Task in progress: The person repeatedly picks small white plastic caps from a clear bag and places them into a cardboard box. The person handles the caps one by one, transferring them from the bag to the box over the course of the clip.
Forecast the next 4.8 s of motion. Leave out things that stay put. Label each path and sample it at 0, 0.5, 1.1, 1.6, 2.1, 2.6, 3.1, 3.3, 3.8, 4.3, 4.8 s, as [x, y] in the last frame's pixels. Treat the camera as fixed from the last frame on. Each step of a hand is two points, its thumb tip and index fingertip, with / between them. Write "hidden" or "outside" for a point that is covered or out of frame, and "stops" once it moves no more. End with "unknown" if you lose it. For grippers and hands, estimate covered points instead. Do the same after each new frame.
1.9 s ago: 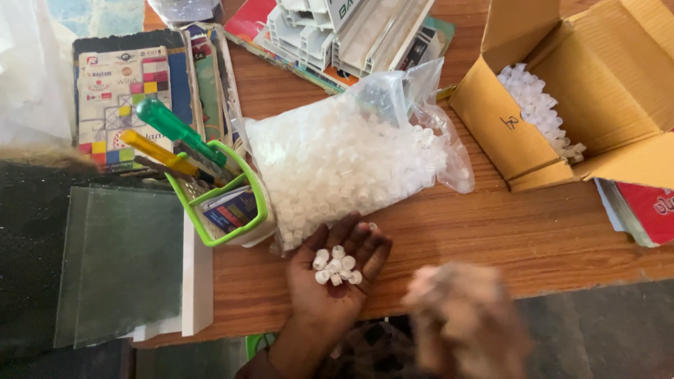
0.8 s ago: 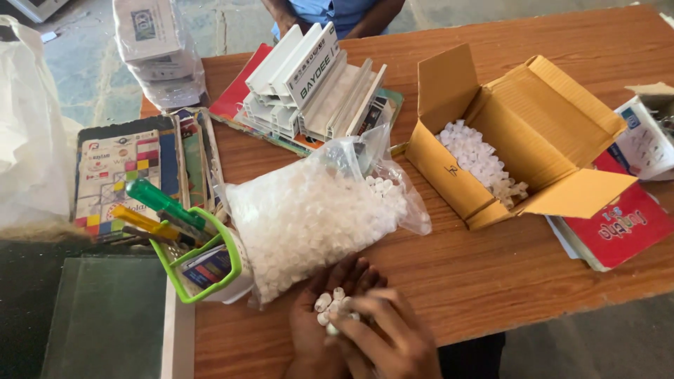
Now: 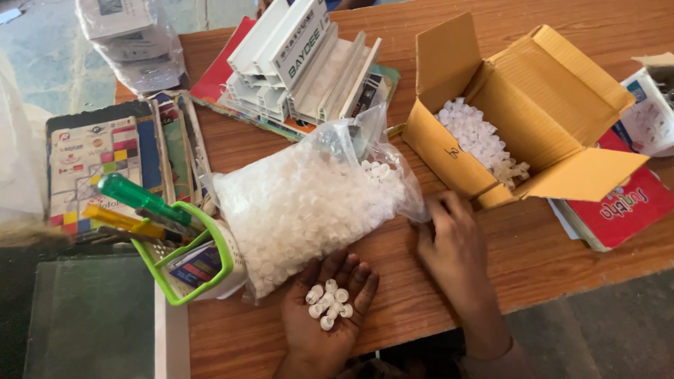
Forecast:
handful of white caps: [329, 303] [331, 304] [330, 302] [331, 302] [330, 303] [329, 304] [337, 307] [295, 286] hidden hidden hidden
small white cap: hidden hidden [429, 248] [429, 248] [379, 274] [332, 299] hidden hidden hidden hidden hidden
left hand: [313, 261]/[340, 254] [317, 261]/[344, 253] [312, 262]/[344, 253] [313, 263]/[343, 252] [311, 263]/[340, 253] [318, 264]/[350, 251] [335, 246]/[339, 282] [281, 227]/[297, 285] [673, 17]/[610, 61] [563, 242]/[541, 220] [373, 282]/[404, 309]
right hand: [422, 224]/[427, 199] [457, 239]/[461, 232] [446, 272]/[455, 258] [397, 316]/[404, 305] [424, 258]/[425, 251] [347, 309]/[338, 305] [479, 302]/[492, 303] [469, 291]/[474, 287] [463, 303]/[466, 302] [453, 293]/[454, 288] [374, 182]/[365, 161]

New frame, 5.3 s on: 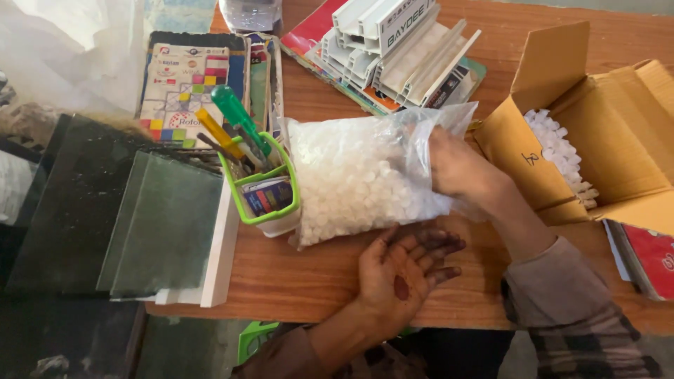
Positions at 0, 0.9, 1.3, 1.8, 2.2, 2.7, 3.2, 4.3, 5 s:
handful of white caps: hidden hidden [426, 146] [426, 131] [424, 142] [484, 148] [487, 238] [492, 232] [492, 232]
small white cap: hidden hidden hidden hidden hidden hidden hidden [459, 259] [390, 273]
right hand: [396, 166]/[403, 131] [414, 159]/[417, 155] [430, 118]/[407, 123] [426, 111]/[407, 126] [409, 132]/[415, 138] [464, 125]/[461, 139] [466, 217]/[476, 219] [458, 262]/[462, 247] [503, 239]/[504, 222]

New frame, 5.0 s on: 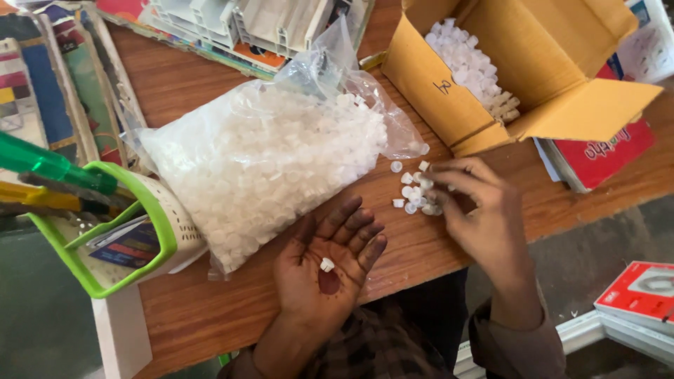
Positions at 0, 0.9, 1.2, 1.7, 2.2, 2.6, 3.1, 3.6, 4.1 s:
small white cap: [427, 183] [399, 225] [327, 263] [324, 263] [327, 261] hidden hidden hidden hidden
small white cap: hidden hidden [456, 212] [440, 209] [331, 274] hidden hidden hidden hidden
small white cap: hidden hidden hidden hidden [430, 221] [430, 221] [424, 232] [329, 276] [328, 274]
small white cap: hidden hidden hidden hidden hidden hidden hidden [419, 213] [426, 235]
right hand: [434, 187]/[430, 169] [387, 235]/[399, 227] [348, 279]/[349, 252] [450, 218]/[451, 202] [343, 297]/[353, 266] [450, 230]/[459, 208] [427, 231]/[433, 222] [438, 230]/[457, 208] [421, 237]/[434, 221]

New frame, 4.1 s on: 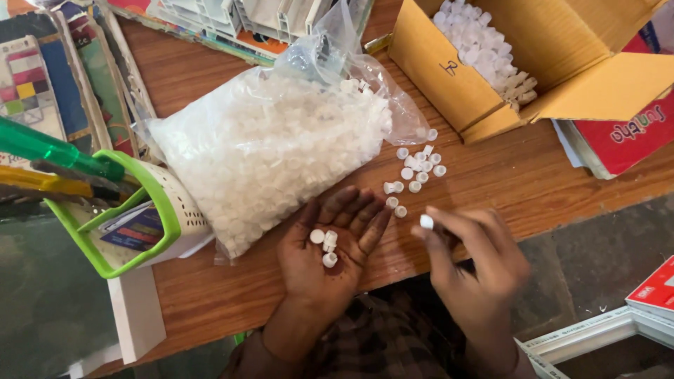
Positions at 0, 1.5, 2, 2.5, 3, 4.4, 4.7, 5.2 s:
small white cap: hidden [389, 188] [394, 208] [359, 238] [326, 266] [330, 265] stops
left hand: [310, 198]/[348, 194] [313, 200]/[350, 197] [296, 200]/[326, 201] [296, 200]/[328, 200] [297, 199]/[331, 200] [303, 202]/[339, 198] [309, 203]/[339, 204] [305, 199]/[336, 203]
right hand: [422, 224]/[435, 207] [416, 218]/[428, 200] [407, 206]/[414, 202] [392, 218]/[391, 208] [315, 271]/[324, 232] [319, 272]/[327, 237] [453, 182]/[459, 168] [420, 172]/[425, 159]

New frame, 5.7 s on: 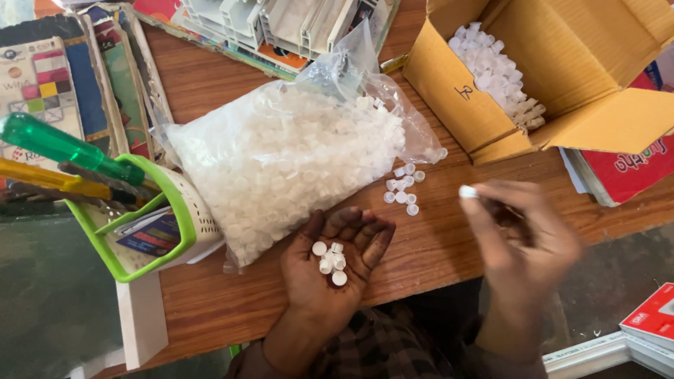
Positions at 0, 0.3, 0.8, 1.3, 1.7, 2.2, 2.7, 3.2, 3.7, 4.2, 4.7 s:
small white cap: [468, 192] [335, 259] hidden hidden hidden hidden hidden hidden hidden hidden hidden
small white cap: hidden hidden [418, 177] [440, 181] [339, 248] hidden hidden hidden hidden hidden hidden
small white cap: [412, 210] [412, 210] [412, 210] [412, 210] [412, 210] [407, 211] [340, 267] hidden hidden hidden hidden
small white cap: hidden hidden hidden hidden hidden [401, 204] [401, 204] [401, 204] [410, 217] [399, 274] [351, 281]
right hand: [469, 193]/[477, 191] [345, 286]/[349, 275] [437, 172]/[448, 153] [433, 182]/[444, 173] [344, 290]/[353, 254] [402, 216]/[413, 197] [339, 285]/[350, 269] [394, 220]/[400, 191] [405, 220]/[414, 204] [390, 287]/[400, 279] [422, 224]/[437, 213]

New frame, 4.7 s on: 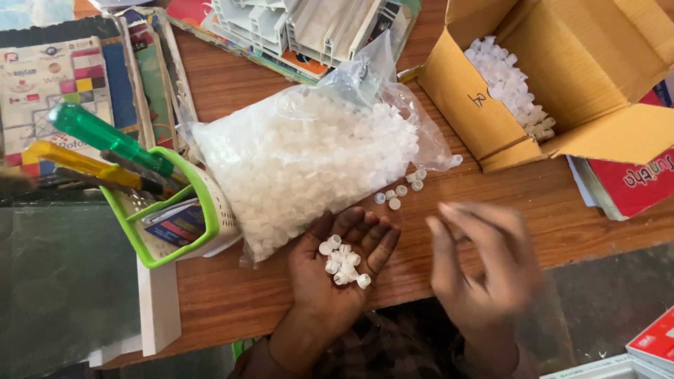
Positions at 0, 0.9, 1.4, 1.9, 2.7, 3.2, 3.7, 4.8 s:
small white cap: hidden [444, 194] [535, 274] [354, 285] [350, 261] hidden hidden hidden
small white cap: hidden hidden [456, 205] [456, 205] [456, 205] [456, 205] [454, 244] hidden
right hand: [436, 226]/[453, 216] [450, 201]/[457, 190] [500, 267]/[504, 248] [357, 290]/[368, 276] [357, 273]/[370, 251] [443, 211]/[467, 190] [437, 240]/[454, 227] [458, 200]/[469, 195]

